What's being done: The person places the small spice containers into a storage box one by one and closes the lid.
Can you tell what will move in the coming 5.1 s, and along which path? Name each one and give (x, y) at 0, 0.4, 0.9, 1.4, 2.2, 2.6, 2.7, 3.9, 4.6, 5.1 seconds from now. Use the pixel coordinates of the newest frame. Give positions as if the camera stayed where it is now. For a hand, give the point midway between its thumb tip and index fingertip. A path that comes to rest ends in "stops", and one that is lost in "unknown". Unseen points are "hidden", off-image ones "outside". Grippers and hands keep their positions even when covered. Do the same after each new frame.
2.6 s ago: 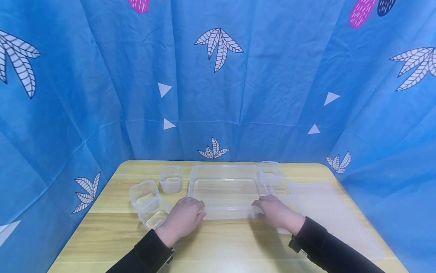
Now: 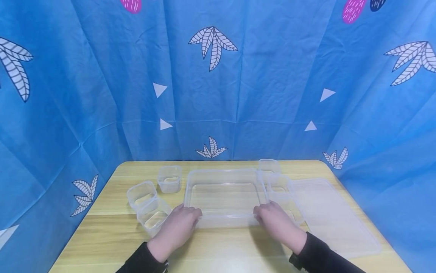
small clear spice container: (153, 216) (153, 216) (153, 216) (153, 216) (153, 216) (155, 214) (155, 214) (155, 215) (158, 206) (165, 194)
left hand: (195, 220) (194, 222) (194, 220) (186, 215) (164, 216) (160, 221) (159, 222) (157, 221) (157, 212) (165, 198)

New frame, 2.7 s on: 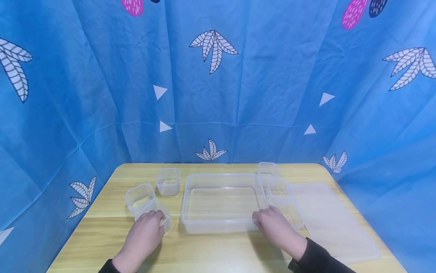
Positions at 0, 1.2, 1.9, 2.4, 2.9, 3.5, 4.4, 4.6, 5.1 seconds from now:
small clear spice container: (153, 217) (154, 218) (157, 209) (164, 197) (173, 186) (189, 178) (199, 186) (200, 189) (199, 194)
left hand: (158, 225) (155, 224) (156, 215) (164, 201) (173, 193) (188, 184) (197, 192) (197, 195) (197, 201)

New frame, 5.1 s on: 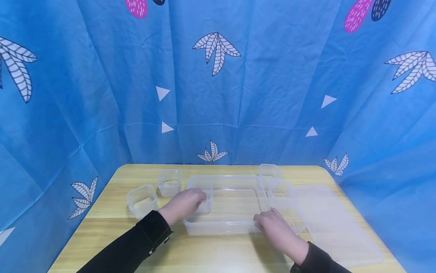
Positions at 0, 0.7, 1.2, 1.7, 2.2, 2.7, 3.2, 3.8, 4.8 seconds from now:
left hand: (198, 202) (198, 202) (198, 199) (197, 198) (196, 199) (200, 194) (187, 188) (163, 193) (145, 206)

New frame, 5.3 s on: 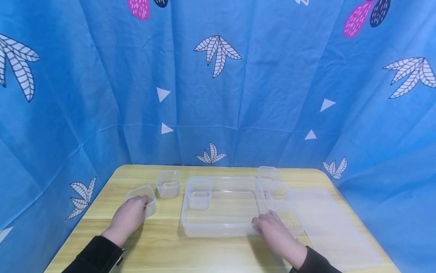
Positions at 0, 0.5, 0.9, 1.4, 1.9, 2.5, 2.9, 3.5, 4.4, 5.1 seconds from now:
small clear spice container: (141, 201) (143, 201) (143, 202) (146, 195) (154, 187) (173, 183) (189, 180) (209, 181) (224, 186) (226, 191)
left hand: (142, 207) (143, 206) (142, 205) (147, 197) (154, 192) (173, 188) (189, 187) (208, 187) (223, 190) (225, 192)

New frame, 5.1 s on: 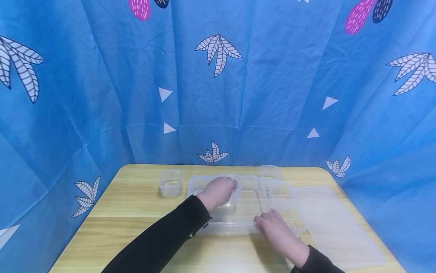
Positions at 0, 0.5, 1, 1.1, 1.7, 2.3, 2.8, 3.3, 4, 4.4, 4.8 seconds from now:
left hand: (227, 191) (225, 197) (224, 199) (223, 199) (223, 199) (223, 197) (223, 196) (221, 191) (203, 180) (187, 177) (175, 182)

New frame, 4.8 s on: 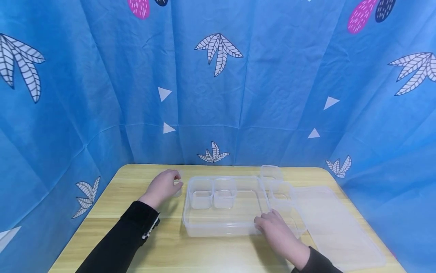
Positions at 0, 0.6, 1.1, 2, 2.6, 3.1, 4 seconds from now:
left hand: (175, 182) (170, 188) (168, 188) (166, 188) (167, 187) (168, 185) (180, 187)

